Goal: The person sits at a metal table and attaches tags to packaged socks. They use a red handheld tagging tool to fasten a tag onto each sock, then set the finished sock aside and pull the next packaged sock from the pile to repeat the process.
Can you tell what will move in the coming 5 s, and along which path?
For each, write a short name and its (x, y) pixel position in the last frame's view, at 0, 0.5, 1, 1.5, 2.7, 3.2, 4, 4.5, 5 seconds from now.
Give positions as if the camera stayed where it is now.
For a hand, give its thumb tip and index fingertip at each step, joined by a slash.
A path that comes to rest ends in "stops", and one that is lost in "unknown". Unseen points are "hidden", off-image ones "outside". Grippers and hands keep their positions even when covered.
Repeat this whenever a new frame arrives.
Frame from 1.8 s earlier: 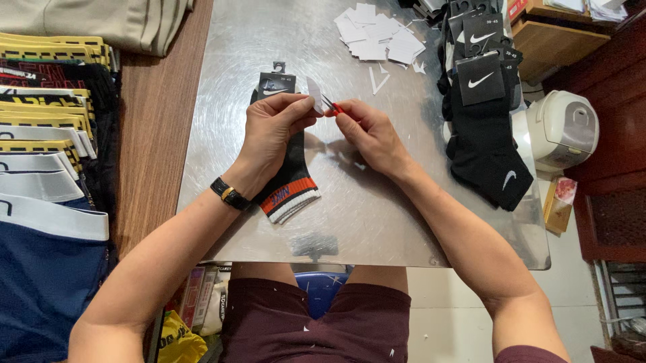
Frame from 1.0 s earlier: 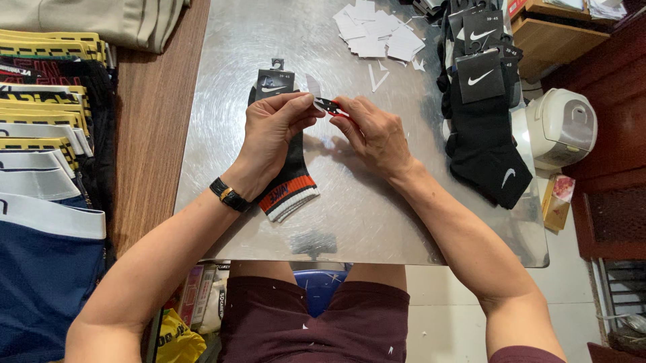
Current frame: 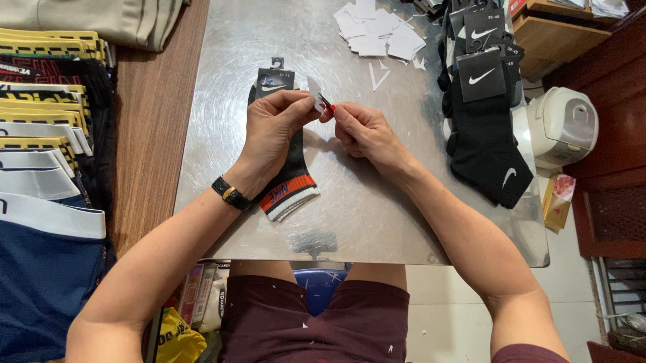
red thread snips: (328, 109) (336, 102) (334, 113) (335, 116) (406, 98) stops
small white tag: (315, 93) (310, 94) (314, 106) (319, 108) (330, 95) (327, 102) (342, 92) (333, 83) (343, 102)
left hand: (307, 98)/(315, 97) (304, 98)/(306, 98) (308, 107)/(305, 111) (312, 110)/(310, 113) (326, 103)/(325, 105) (324, 109)/(323, 111) (337, 97)/(333, 98) (330, 91)/(328, 90) (338, 108)/(333, 110)
right hand: (340, 109)/(324, 122) (350, 103)/(333, 121) (345, 110)/(334, 129) (345, 113)/(336, 132) (365, 104)/(365, 97) unknown

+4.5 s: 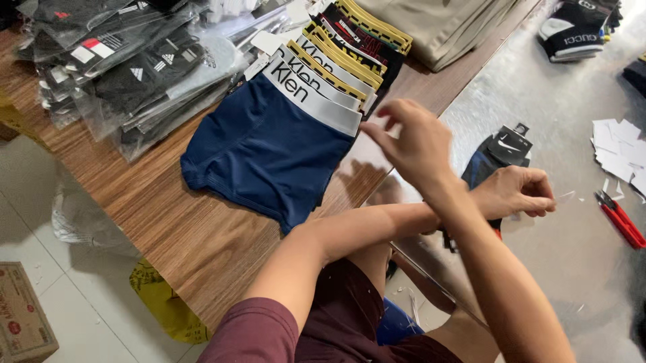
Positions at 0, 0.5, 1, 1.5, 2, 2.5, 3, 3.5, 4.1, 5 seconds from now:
dark socks with orange and white cuff: (487, 169) (487, 169) (487, 169) (487, 169) (487, 169) (487, 169) (481, 215) (481, 212) (471, 207) (552, 140)
small white tag: (563, 197) (561, 219) (556, 219) (552, 218) (545, 218) (548, 195) (522, 174) (528, 173) (518, 175) hidden
left hand: (555, 201)/(550, 198) (553, 220)/(544, 218) (556, 224)/(554, 204) (550, 222)/(553, 218) (547, 215)/(548, 208) (520, 180)/(505, 168) (516, 171)/(507, 171) (516, 168)/(504, 163) (500, 167)/(484, 148) (488, 108)/(484, 116)
right hand: (368, 126)/(384, 122) (578, 212)/(583, 208) (568, 219)/(564, 216) (563, 218)/(558, 207) (554, 227)/(549, 217) (566, 200)/(557, 198) (541, 170)/(535, 173) (544, 169)/(539, 173) (523, 180)/(523, 183) (592, 102)/(585, 99)

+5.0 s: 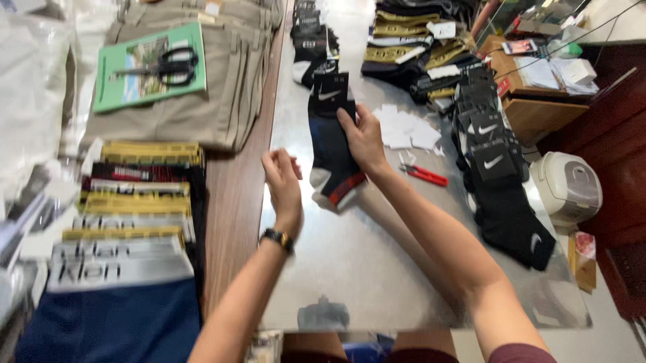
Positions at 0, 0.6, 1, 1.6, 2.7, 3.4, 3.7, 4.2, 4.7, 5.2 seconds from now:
red thread snips: (425, 174) (425, 174) (425, 174) (425, 174) (425, 174) (425, 174) (425, 174) (425, 174) (422, 207) (441, 248)
dark socks with orange and white cuff: (334, 146) (306, 59) (317, 69) (344, 111) stops
black socks with white swoosh: (510, 212) (510, 212) (510, 212) (509, 225) (358, 259) (322, 255) (328, 267) stops
small white tag: hidden hidden hidden hidden hidden hidden (369, 186) (355, 206) stops
left hand: (282, 150)/(287, 154) (294, 157)/(297, 159) (294, 164)/(298, 168) (294, 161)/(295, 164) (334, 204)/(326, 195) (340, 244)/(319, 200) (353, 227)/(341, 192) (349, 207)/(348, 209) stops
right hand: (336, 110)/(333, 108) (308, 36)/(328, 31) (292, 79)/(306, 53) (484, 180)/(500, 153) (370, 279)/(360, 257) (386, 147)/(397, 145) (375, 190)/(380, 191) (386, 213)/(412, 180) (422, 198)/(426, 184) (430, 182)/(424, 161)

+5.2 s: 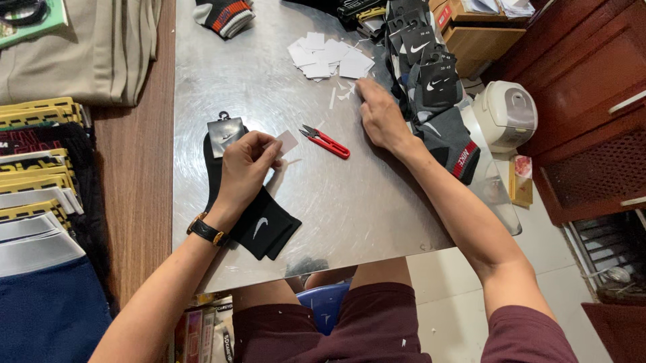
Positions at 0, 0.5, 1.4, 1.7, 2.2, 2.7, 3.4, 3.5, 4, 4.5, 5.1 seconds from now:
red thread snips: (326, 142) (326, 142) (326, 142) (326, 142) (340, 145) (323, 149) stops
small white tag: (287, 141) (287, 141) (288, 141) (287, 141) (286, 140) (273, 133) (274, 134) (275, 134) (277, 135) stops
left hand: (279, 144)/(280, 147) (278, 144)/(279, 145) (278, 143)/(280, 145) (278, 144)/(280, 146) (275, 141)/(277, 143) (267, 135)/(268, 137) (268, 136)/(270, 137) (268, 136)/(270, 138) (269, 136)/(272, 138) stops
right hand: (366, 108)/(357, 85) (345, 105)/(326, 94) (376, 130)/(363, 114) (358, 121)/(346, 102) (344, 158)/(345, 137) (345, 143)/(339, 111) (474, 290)/(478, 284) (459, 267)/(465, 256) (351, 59)/(350, 27) (364, 22)/(375, 12) (349, 33)/(350, 31)

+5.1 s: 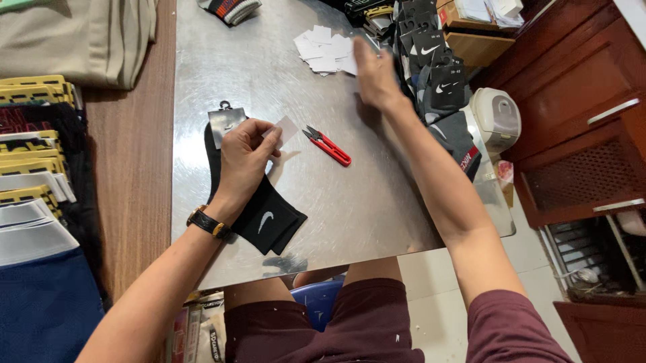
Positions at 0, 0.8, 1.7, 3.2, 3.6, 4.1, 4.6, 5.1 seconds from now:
pile of white tags: (329, 51) (329, 51) (329, 51) (329, 51) (329, 51) (340, 59) (363, 49) (365, 48)
right hand: (359, 31)/(357, 29) (390, 19)/(377, 27) (382, 39)/(377, 37) (382, 171)/(362, 138) (469, 285)/(460, 260) (271, 81)/(269, 53) (355, 86)/(359, 75) (286, 69)/(268, 46)

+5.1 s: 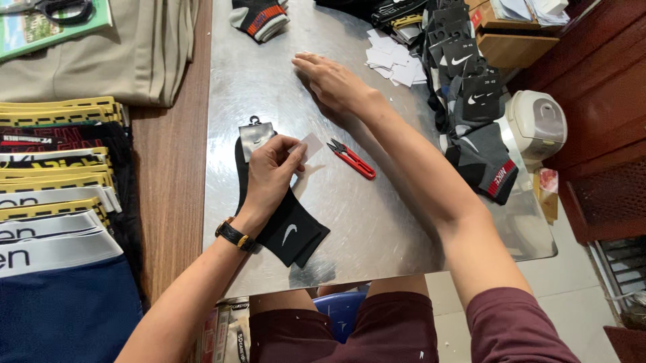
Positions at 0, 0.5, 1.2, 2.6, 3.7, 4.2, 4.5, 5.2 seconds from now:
red thread snips: (352, 159) (352, 159) (352, 159) (352, 159) (352, 159) (352, 159) (352, 159) (328, 131)
small white tag: (311, 145) (312, 141) (309, 141) (310, 147) (308, 147) (307, 137) (298, 139) (291, 129)
left hand: (304, 147)/(304, 148) (305, 144)/(305, 147) (301, 144)/(304, 143) (307, 152)/(308, 148) (303, 150)/(305, 148) (297, 142)/(305, 146) (292, 141)/(300, 143) (294, 139)/(295, 133)
right hand: (314, 82)/(297, 61) (427, 188)/(411, 174) (322, 150)/(319, 129) (317, 146)/(312, 145) (321, 143)/(317, 140) (321, 139)/(317, 131) (312, 161)/(320, 135) (330, 133)/(322, 134)

